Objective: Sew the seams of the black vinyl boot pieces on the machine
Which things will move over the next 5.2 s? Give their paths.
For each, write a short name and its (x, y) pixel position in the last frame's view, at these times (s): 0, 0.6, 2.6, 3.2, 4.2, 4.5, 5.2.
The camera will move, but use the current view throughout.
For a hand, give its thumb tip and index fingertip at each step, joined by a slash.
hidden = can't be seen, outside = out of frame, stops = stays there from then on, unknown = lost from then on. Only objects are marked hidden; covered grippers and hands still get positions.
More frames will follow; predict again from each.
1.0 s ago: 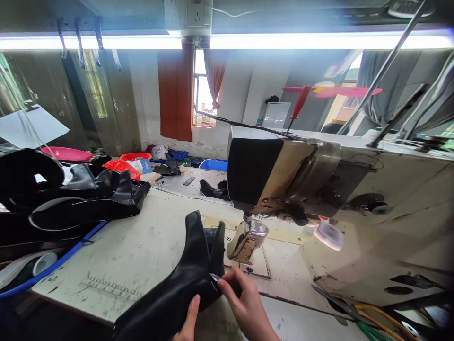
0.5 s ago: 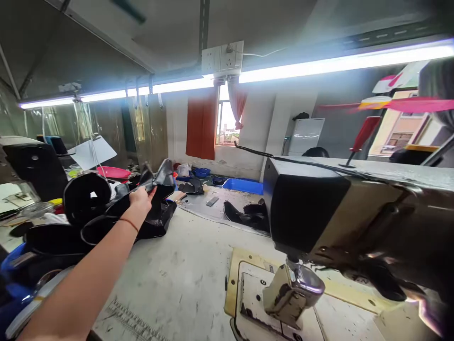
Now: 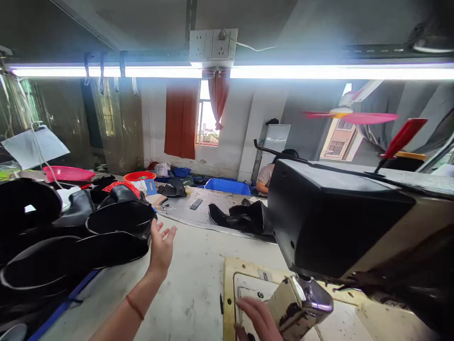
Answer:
black vinyl boot upper: (243, 217) (244, 215) (155, 194) hidden hidden outside outside
black vinyl boot upper: hidden (263, 220) (159, 239) (158, 283) stops
black vinyl boot upper: hidden (278, 221) (204, 241) (206, 253) stops
left hand: (171, 221)/(155, 215) (184, 262)/(185, 247) unknown
right hand: (234, 306)/(231, 290) (253, 207)/(260, 206) (171, 216)/(169, 201) unknown

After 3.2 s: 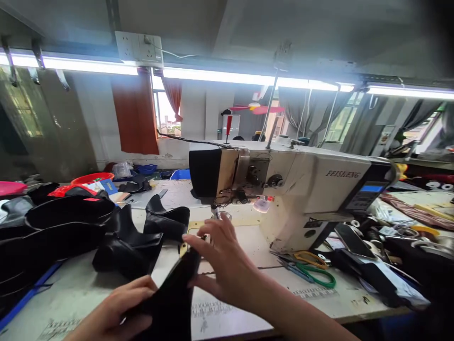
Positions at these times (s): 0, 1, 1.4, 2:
black vinyl boot upper: (169, 301) (232, 285) (225, 250) (228, 229)
left hand: (153, 323)/(160, 318) (214, 331)/(215, 305) (218, 249)/(213, 260) (216, 213)/(216, 218)
right hand: (187, 287)/(185, 242) (259, 281)/(258, 280) (242, 225)/(246, 231) (235, 243)/(220, 218)

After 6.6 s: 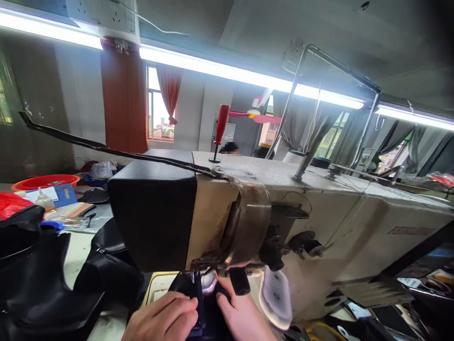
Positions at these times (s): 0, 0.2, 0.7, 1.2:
black vinyl boot upper: (202, 308) (195, 306) (193, 315) (195, 316)
right hand: (220, 292)/(211, 284) (211, 315)/(201, 302) (204, 304)/(192, 301) (207, 291)/(194, 280)

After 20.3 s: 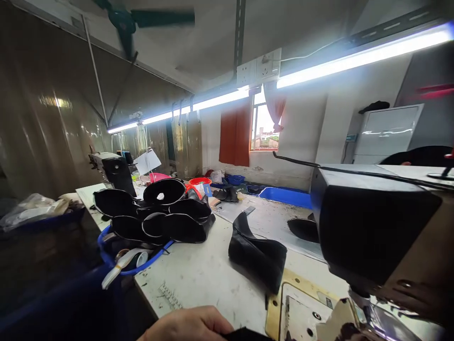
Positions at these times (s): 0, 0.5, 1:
black vinyl boot upper: (245, 335) outside outside
left hand: outside outside (356, 295)/(363, 314)

